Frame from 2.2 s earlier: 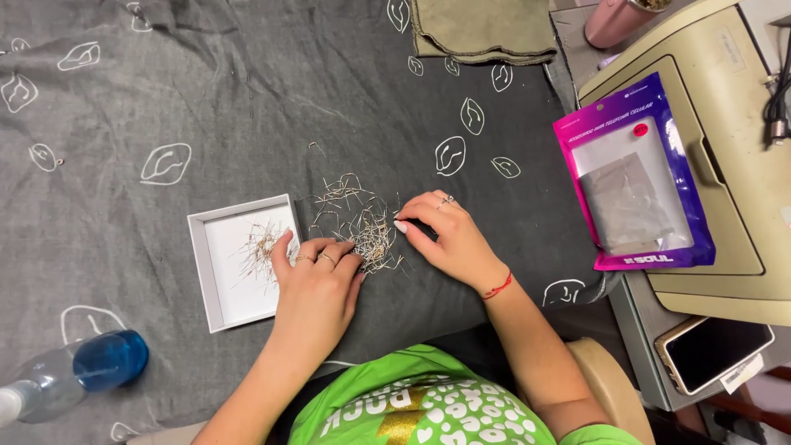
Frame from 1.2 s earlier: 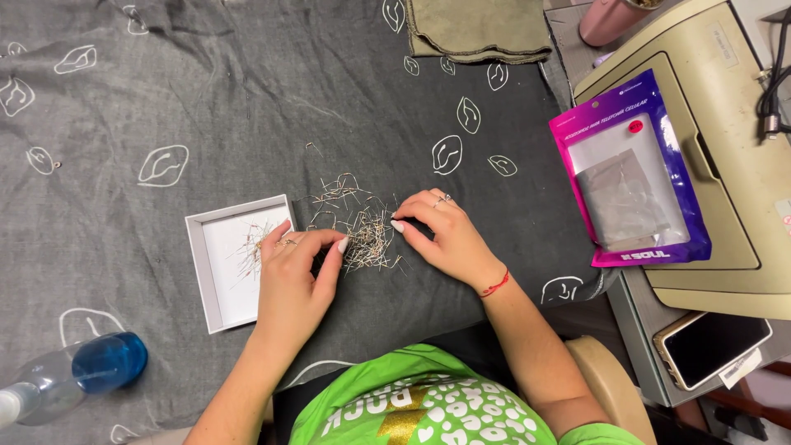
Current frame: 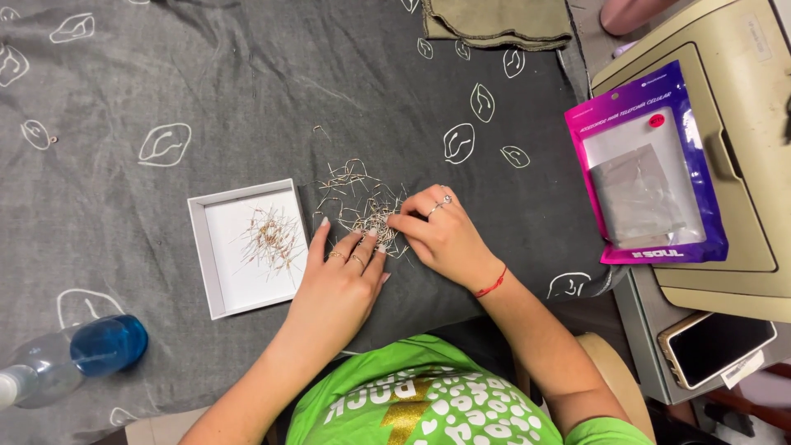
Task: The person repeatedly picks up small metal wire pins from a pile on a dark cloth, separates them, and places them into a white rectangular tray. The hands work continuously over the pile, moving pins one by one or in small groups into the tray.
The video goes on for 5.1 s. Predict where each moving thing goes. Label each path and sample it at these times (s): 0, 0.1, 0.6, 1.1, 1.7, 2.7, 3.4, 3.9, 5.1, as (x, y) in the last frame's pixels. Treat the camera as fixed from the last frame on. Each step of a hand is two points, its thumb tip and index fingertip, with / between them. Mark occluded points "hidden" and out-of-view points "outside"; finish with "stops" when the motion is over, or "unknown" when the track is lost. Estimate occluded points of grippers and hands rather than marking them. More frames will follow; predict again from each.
thin metal wire pin: hidden hidden hidden hidden hidden (396, 218) (352, 228) (353, 219) (372, 217)
left hand: (387, 271)/(382, 252) (383, 271)/(377, 254) (362, 257)/(357, 246) (359, 247)/(356, 246) (348, 235)/(350, 227) (337, 243)/(358, 217) (348, 234)/(350, 220) (347, 234)/(348, 220) (345, 225)/(364, 217)
right hand: (400, 219)/(391, 224) (402, 217)/(392, 222) (378, 249)/(369, 234) (389, 234)/(385, 234) (399, 218)/(397, 215) (401, 221)/(401, 218) (364, 224)/(355, 226) (358, 226)/(361, 206) (377, 223)/(383, 206)

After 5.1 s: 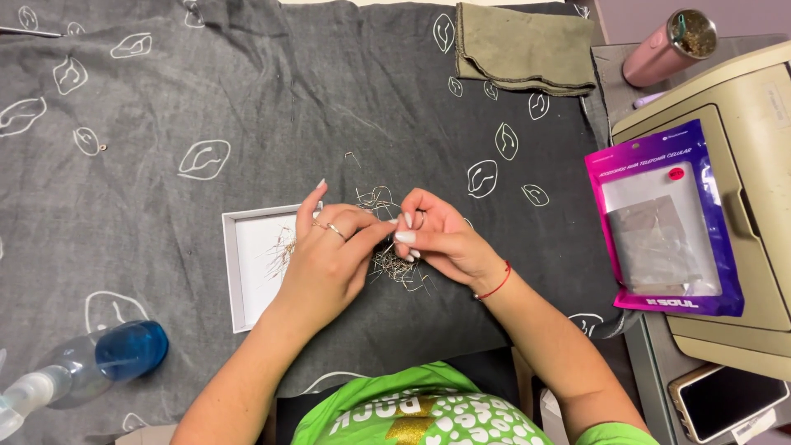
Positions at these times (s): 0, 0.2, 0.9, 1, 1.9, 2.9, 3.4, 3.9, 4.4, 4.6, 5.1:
thin metal wire pin: (397, 230) (397, 227) (396, 234) (395, 235) (396, 229) (382, 247) (381, 243) (381, 243) (383, 246) stops
left hand: (371, 235)/(390, 229) (380, 235)/(390, 214) (381, 241)/(392, 235) (378, 240)/(390, 235) (378, 239)/(389, 232) (379, 238)/(381, 222) (377, 235)/(381, 234) (375, 233)/(379, 239) (379, 238)/(381, 244) stops
right hand: (401, 236)/(408, 220) (406, 228)/(416, 212) (399, 237)/(410, 220) (400, 238)/(410, 222) (411, 225)/(411, 220) (394, 255)/(383, 252) (393, 251)/(380, 249) (392, 249)/(379, 245) (394, 253)/(383, 250) stops

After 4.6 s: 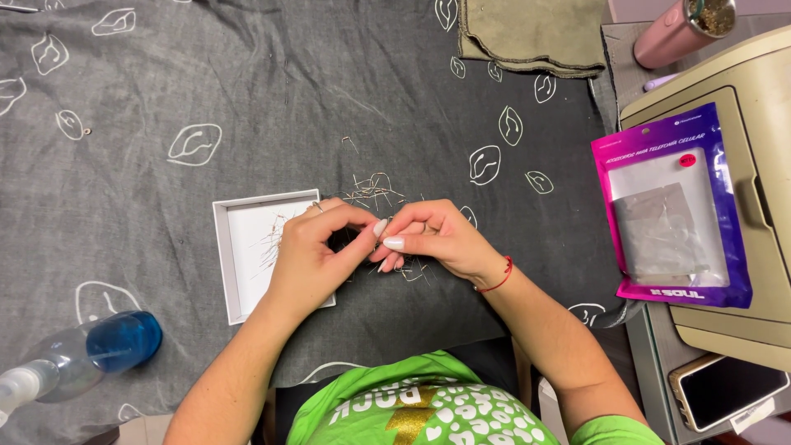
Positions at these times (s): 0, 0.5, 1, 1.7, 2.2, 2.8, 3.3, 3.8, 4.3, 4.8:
thin metal wire pin: (381, 236) (381, 240) (373, 230) (368, 228) (371, 229) (265, 236) (283, 239) hidden hidden hidden
left hand: (377, 226)/(379, 233) (377, 231)/(380, 236) (370, 225)/(371, 229) (364, 221)/(365, 225) (365, 226)/(366, 230) (243, 244)/(242, 259) (278, 241)/(266, 251) (294, 210)/(290, 209) (360, 243)/(364, 225) (361, 238)/(375, 226)
right hand: (391, 244)/(382, 241) (394, 247)/(384, 244) (404, 226)/(372, 240) (395, 264)/(380, 249) (395, 271)/(378, 257) (408, 218)/(398, 216) (376, 233)/(379, 217) (365, 247)/(372, 234) (379, 234)/(382, 230) (380, 236)/(377, 227)

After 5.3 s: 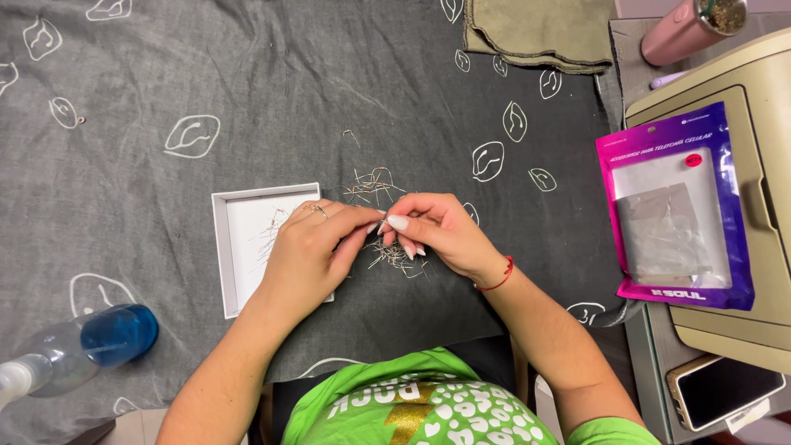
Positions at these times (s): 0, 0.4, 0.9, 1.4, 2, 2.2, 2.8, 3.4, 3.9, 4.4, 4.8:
thin metal wire pin: (384, 219) (383, 220) (383, 225) (385, 220) (381, 228) (378, 228) (380, 235) stops
left hand: (364, 224)/(379, 219) (358, 224)/(376, 220) (362, 228)/(379, 226) (360, 225)/(378, 223) (362, 226)/(380, 224) (366, 223)/(375, 210) (377, 236)/(383, 216) stops
right hand: (393, 220)/(382, 226) (390, 227)/(380, 230) (390, 235)/(381, 235) (395, 221)/(379, 234) (389, 238)/(379, 237) (390, 238)/(381, 233) (385, 246)/(376, 239) (380, 256)/(376, 242) (377, 249)/(374, 246) stops

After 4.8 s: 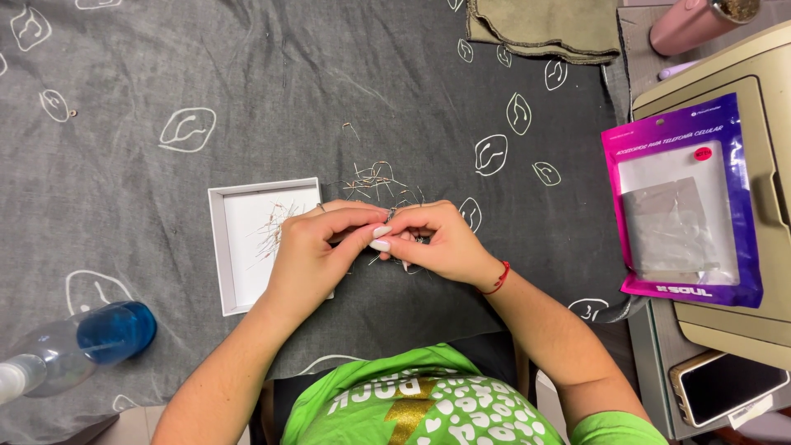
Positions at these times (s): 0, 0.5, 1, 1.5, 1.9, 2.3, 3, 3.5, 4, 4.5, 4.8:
thin metal wire pin: (384, 225) (377, 226) (375, 227) (372, 224) (375, 226) (373, 225) (374, 227) (378, 227) (376, 229) (364, 215) (281, 203)
left hand: (376, 228)/(382, 220) (372, 222)/(381, 221) (371, 219)/(380, 223) (368, 215)/(375, 217) (372, 220)/(377, 223) (369, 218)/(376, 225) (370, 219)/(379, 228) (375, 225)/(378, 221) (369, 225)/(374, 222) (354, 216)/(359, 210) (268, 186)/(265, 185)
right hand: (379, 245)/(374, 241) (375, 243)/(374, 243) (377, 244)/(374, 243) (382, 236)/(379, 233) (382, 233)/(382, 233) (383, 234)/(381, 234) (379, 236)/(379, 238) (381, 237)/(381, 237) (380, 238)/(379, 240) (399, 208)/(389, 234) (425, 183)/(411, 219)

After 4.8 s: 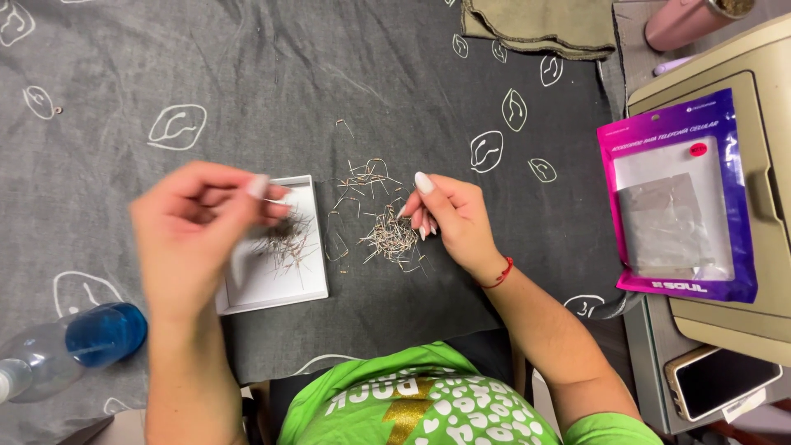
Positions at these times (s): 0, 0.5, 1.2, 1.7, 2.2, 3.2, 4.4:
thin metal wire pin: (276, 201) (273, 213) (293, 225) hidden hidden hidden hidden
left hand: (262, 185)/(259, 184) (263, 221)/(270, 206) (284, 237)/(285, 224) (310, 199)/(309, 195) (349, 216)/(355, 199) (358, 223)/(358, 224) (353, 222)/(366, 219)
right hand: (421, 181)/(407, 217) (367, 232)/(355, 222) (360, 246)/(354, 213) (367, 234)/(366, 198) (382, 220)/(375, 201) (373, 245)/(368, 224) (384, 217)/(386, 226)

